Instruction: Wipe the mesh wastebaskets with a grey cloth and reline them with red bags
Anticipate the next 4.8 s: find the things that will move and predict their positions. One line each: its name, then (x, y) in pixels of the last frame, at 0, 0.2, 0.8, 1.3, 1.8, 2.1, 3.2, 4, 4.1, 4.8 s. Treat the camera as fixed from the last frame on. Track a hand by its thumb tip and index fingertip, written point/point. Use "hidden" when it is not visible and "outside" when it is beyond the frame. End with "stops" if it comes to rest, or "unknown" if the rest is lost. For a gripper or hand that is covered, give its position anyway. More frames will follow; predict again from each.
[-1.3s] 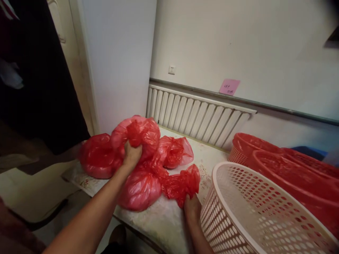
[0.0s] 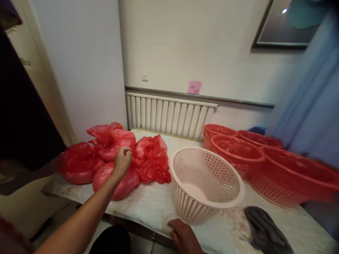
pale pink mesh wastebasket: (204, 185) (204, 185) (201, 180) (201, 181) (200, 181) (198, 183) (201, 178) stops
grey cloth: (266, 230) (266, 230) (281, 239) (288, 234) (249, 223) (245, 204) (240, 224) (240, 219) (241, 220) (246, 220)
left hand: (130, 152)/(131, 149) (161, 163)/(163, 161) (221, 204)/(221, 208) (219, 203)/(220, 208) (208, 201)/(206, 207) (196, 191)/(192, 198) (199, 199)/(200, 201) (208, 200)/(206, 203) (206, 201)/(206, 205) (210, 201)/(208, 206)
right hand: (175, 234)/(167, 227) (201, 235)/(193, 230) (269, 239)/(262, 227) (282, 222)/(280, 206) (226, 214)/(222, 199) (237, 201)/(235, 188) (204, 204)/(208, 196) (217, 202)/(218, 195) (212, 205)/(213, 197) (214, 205)/(214, 199)

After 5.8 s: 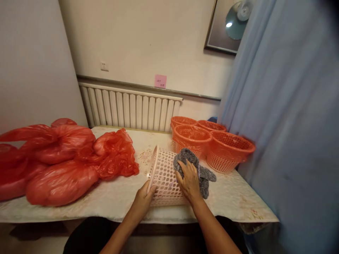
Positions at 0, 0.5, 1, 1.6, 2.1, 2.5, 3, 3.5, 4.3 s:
pale pink mesh wastebasket: (168, 177) (167, 178) (167, 178) (170, 173) (170, 171) (177, 169) (174, 170) (170, 173) (176, 170)
grey cloth: (193, 169) (178, 175) (183, 176) (189, 168) (189, 165) (170, 177) (174, 177) (194, 176) (168, 180)
left hand: (157, 185)/(159, 185) (155, 191)/(158, 186) (156, 188)/(158, 182) (161, 186)/(162, 186) (162, 182)/(163, 181) (164, 185)/(165, 185) (167, 200)/(169, 191) (165, 203)/(168, 193) (163, 196)/(166, 195)
right hand: (178, 172)/(178, 162) (154, 189)/(152, 179) (162, 184)/(162, 168) (183, 173)/(182, 164) (182, 174)/(184, 162) (166, 191)/(164, 178) (173, 192)/(171, 179) (198, 169)/(200, 163) (165, 195)/(164, 182)

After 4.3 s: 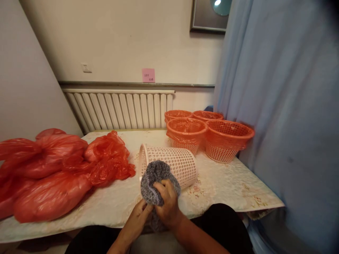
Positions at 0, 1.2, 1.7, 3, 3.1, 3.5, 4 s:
grey cloth: (158, 181) (193, 174) (167, 174) (171, 178) (167, 177) (190, 175) (157, 182)
left hand: (154, 200)/(159, 197) (150, 184)/(154, 183) (153, 190)/(157, 194) (152, 189)/(155, 188) (151, 189)/(155, 189) (147, 186)/(149, 195) (147, 178)/(151, 187)
right hand: (155, 199)/(152, 185) (198, 166)/(202, 159) (165, 190)/(166, 174) (168, 185)/(168, 170) (162, 191)/(162, 176) (193, 166)/(196, 157) (153, 198)/(152, 182)

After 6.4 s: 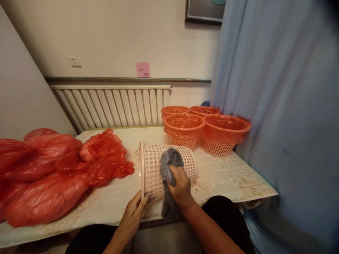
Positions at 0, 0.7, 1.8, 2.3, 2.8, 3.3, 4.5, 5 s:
grey cloth: (172, 175) (155, 185) (189, 178) (173, 175) (187, 177) (171, 173) (188, 177) (180, 178)
left hand: (149, 195)/(154, 193) (143, 189)/(149, 191) (144, 173)/(150, 177) (151, 188)/(156, 186) (148, 184)/(149, 192) (144, 174)/(146, 183) (148, 185)/(152, 185) (146, 179)/(151, 180)
right hand: (169, 180)/(169, 167) (151, 201)/(148, 185) (194, 162)/(200, 156) (169, 181)/(171, 167) (192, 162)/(197, 155) (168, 180)/(169, 167) (191, 162)/(195, 155) (178, 173)/(180, 161)

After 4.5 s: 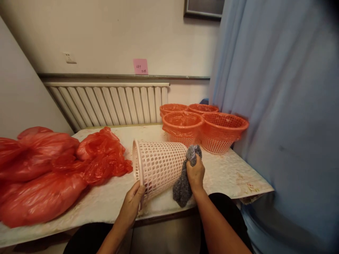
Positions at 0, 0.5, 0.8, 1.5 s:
grey cloth: (186, 175) (178, 175) (181, 173) (171, 172)
left hand: (146, 183)/(150, 183) (145, 177)/(150, 178) (151, 192)/(153, 186) (151, 199)/(156, 190)
right hand: (189, 160)/(193, 153) (177, 171)/(178, 159) (181, 168)/(183, 157) (166, 182)/(168, 167)

